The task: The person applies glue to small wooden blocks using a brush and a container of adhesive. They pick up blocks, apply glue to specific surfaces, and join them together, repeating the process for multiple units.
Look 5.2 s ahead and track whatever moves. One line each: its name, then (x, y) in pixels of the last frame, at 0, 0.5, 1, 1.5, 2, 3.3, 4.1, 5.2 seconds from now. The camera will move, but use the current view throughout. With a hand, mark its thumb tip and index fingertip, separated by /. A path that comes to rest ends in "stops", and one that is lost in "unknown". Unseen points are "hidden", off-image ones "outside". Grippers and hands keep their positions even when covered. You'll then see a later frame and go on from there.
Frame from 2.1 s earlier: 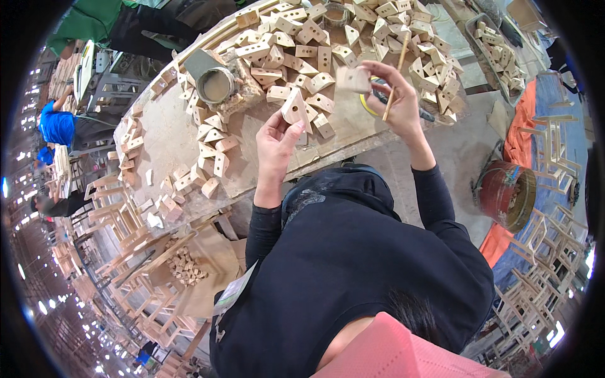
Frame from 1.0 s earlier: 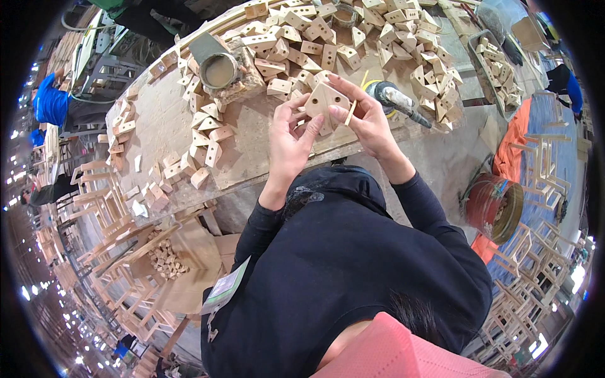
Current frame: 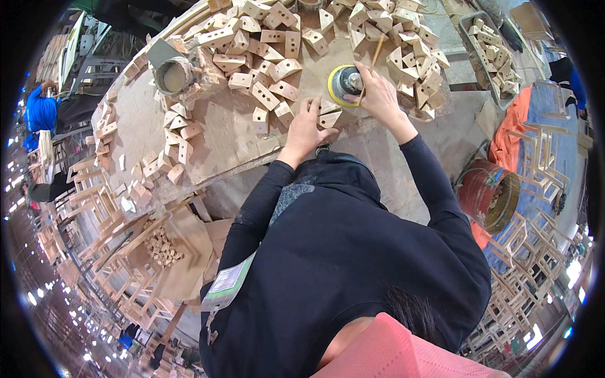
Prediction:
thin wooden glue brush: (372, 68) (367, 79) (384, 83) (345, 91) (287, 109) (229, 112) (200, 67) (206, 55)
air sander with yellow pad: (352, 85) (352, 102) (363, 106) (355, 83) (342, 92) stops
pair of drilled wooden corner blocks: (328, 113) (323, 113) (325, 112) (302, 112) (255, 105) (185, 126) (165, 164) (166, 155)
left hand: (335, 128)/(321, 99) (332, 127)/(321, 98) (330, 125)/(319, 98) (314, 130)/(292, 96) (255, 118)/(248, 95) (176, 147)/(178, 109) (144, 183)/(161, 138) (144, 171)/(158, 138)
right hand: (348, 94)/(357, 64) (348, 101)/(355, 74) (360, 109)/(368, 82) (353, 91)/(365, 62) (261, 97)/(256, 84) (207, 130)/(193, 110) (195, 70)/(197, 65) (208, 51)/(209, 51)

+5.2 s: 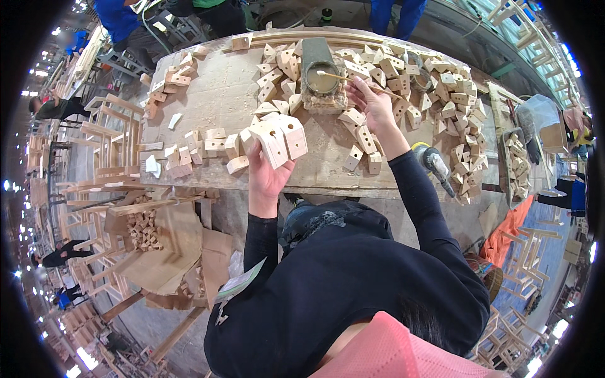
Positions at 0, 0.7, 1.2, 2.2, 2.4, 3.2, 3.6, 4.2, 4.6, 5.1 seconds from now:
thin wooden glue brush: (352, 81) (359, 102) (368, 121) (384, 129) (387, 125) (377, 145) (369, 153) (382, 125) (374, 132) (376, 127)
pair of drilled wooden corner blocks: (280, 139) (290, 125) (291, 131) (307, 125) (310, 115) (302, 116) (301, 116) (303, 114) (296, 110) (298, 102)
left hand: (249, 139)/(275, 119) (255, 124)/(308, 108) (250, 130)/(308, 109) (280, 131)/(295, 105) (333, 141)/(289, 94) (332, 133)/(272, 100) (332, 136)/(271, 102) (326, 139)/(268, 105) (323, 136)/(258, 104) (321, 131)/(257, 99)
right hand: (358, 79)/(354, 79) (365, 99)/(362, 100) (370, 120)/(374, 121) (390, 125)/(395, 127) (398, 124)/(402, 127) (377, 152)/(387, 147) (368, 161)/(379, 155) (388, 129)/(393, 129) (375, 141)/(383, 134) (373, 137)/(382, 134)

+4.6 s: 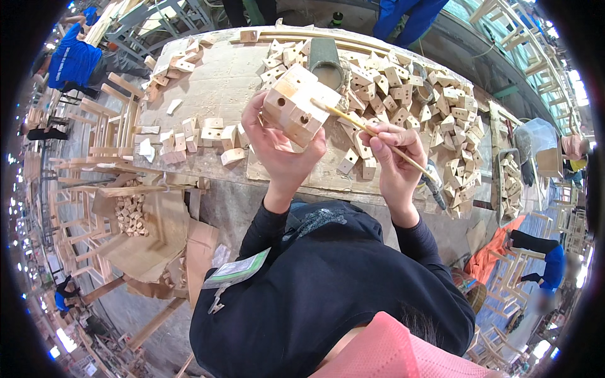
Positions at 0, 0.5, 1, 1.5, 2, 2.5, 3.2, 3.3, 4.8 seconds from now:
thin wooden glue brush: (374, 135) (377, 131) (450, 149) (444, 187) (418, 153) (357, 154) (463, 208) (458, 203) (444, 171)
pair of drilled wooden corner blocks: (300, 104) (303, 96) (377, 17) (360, 41) stops
drilled triangular wooden block: (348, 162) (348, 162) (348, 162) (348, 162) (348, 162) (349, 159) (350, 156) (346, 152) (349, 149)
left hand: (323, 133)/(262, 94) (322, 129)/(262, 89) (382, 18)/(359, 12) (368, 49)/(341, 39) outside (280, 104)/(284, 102) (354, 165)/(343, 150) (349, 160)/(339, 150) (350, 156)/(344, 145)
right hand: (375, 143)/(384, 138) (373, 140)/(383, 138) (445, 150)/(451, 150) (442, 187)/(444, 185) (426, 151)/(416, 147) (362, 150)/(356, 144) (458, 192)/(459, 186) (462, 191)/(468, 189) (420, 174)/(432, 152)

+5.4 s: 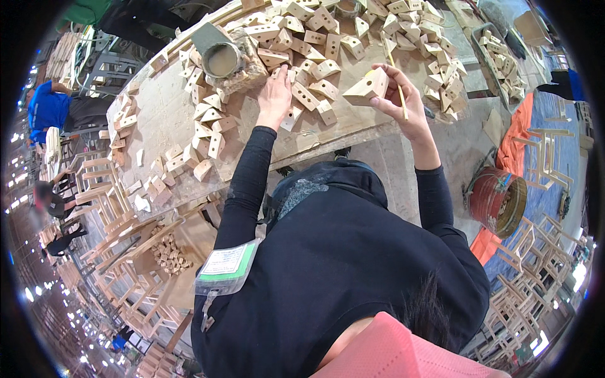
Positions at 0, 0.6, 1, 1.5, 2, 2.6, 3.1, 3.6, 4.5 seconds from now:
thin wooden glue brush: (395, 77) (362, 92) (361, 94) (355, 96) (313, 126) (265, 50) (259, 50) (264, 49) (243, 76)
pair of drilled wooden corner blocks: (367, 88) (321, 86) (323, 85) (324, 90) (284, 149) (234, 137) (222, 132) (211, 131) (198, 130)
left hand: (289, 79)/(284, 72) (309, 102)/(295, 78) (320, 107)/(297, 79) (307, 108)/(301, 88) (273, 163)/(287, 135) (204, 137)/(238, 109) (198, 142)/(215, 120) (189, 143)/(204, 118) (161, 151)/(207, 99)
right hand: (374, 101)/(375, 68) (342, 99)/(339, 72) (342, 96)/(337, 67) (336, 103)/(331, 69) (299, 141)/(285, 108) (257, 47)/(256, 52) (246, 55)/(253, 53) (265, 45)/(265, 47) (255, 68)/(257, 67)

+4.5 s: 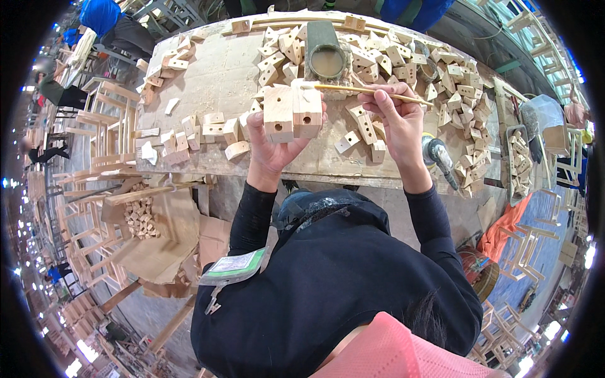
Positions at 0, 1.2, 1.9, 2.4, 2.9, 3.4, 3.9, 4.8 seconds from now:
thin wooden glue brush: (365, 92) (376, 115) (380, 119) (365, 133) (385, 111) (374, 125) (421, 109) (470, 152)
pair of drilled wooden corner blocks: (292, 112) (296, 114) (292, 95) (294, 92) (303, 84) (302, 84) (303, 16) (318, 18)
left hand: (249, 109)/(307, 88) (253, 107)/(313, 89) (325, 115)/(261, 78) (323, 115)/(260, 76) (320, 115)/(266, 77) (315, 115)/(264, 80) (312, 38)/(274, 9) (336, 17)/(316, 15)
right hand: (381, 92)/(380, 92) (389, 113)/(395, 112) (386, 129)/(399, 127) (374, 142)/(384, 136) (395, 120)/(403, 120) (381, 137)/(392, 133) (419, 122)/(426, 128) (464, 150)/(460, 145)

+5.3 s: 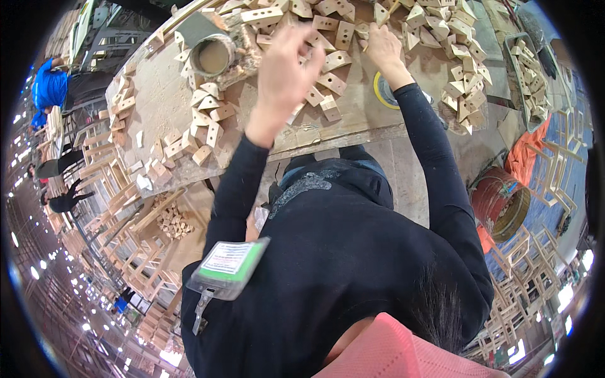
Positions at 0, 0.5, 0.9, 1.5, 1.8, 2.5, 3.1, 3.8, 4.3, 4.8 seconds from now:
thin wooden glue brush: (389, 13) (400, 61) (371, 96) (379, 99) (394, 96) (391, 108) (382, 103) (365, 109) (361, 114) (357, 98)
drilled triangular wooden block: (365, 38) (357, 65) (329, 100) (340, 95) (359, 92) (352, 101) (342, 104) (340, 106) stops
drilled triangular wooden block: (330, 108) (330, 108) (330, 108) (330, 108) (330, 108) (321, 105) (307, 104) (328, 112) stops
left hand: (323, 49)/(311, 29) (296, 119)/(284, 107) (296, 111)/(303, 108) (286, 117)/(282, 96) (281, 117)/(291, 101) (319, 115)/(318, 106) (318, 120)/(301, 111) (306, 104)/(303, 89) (313, 115)/(300, 100) (316, 114)/(300, 108)
right hand: (362, 40)/(372, 30) (372, 82)/(364, 58) (345, 116)/(339, 93) (347, 104)/(354, 75) (364, 99)/(371, 73) (361, 106)/(367, 83) (347, 107)/(353, 86) (339, 120)/(346, 103) (340, 122)/(346, 103) (333, 125)/(336, 104)

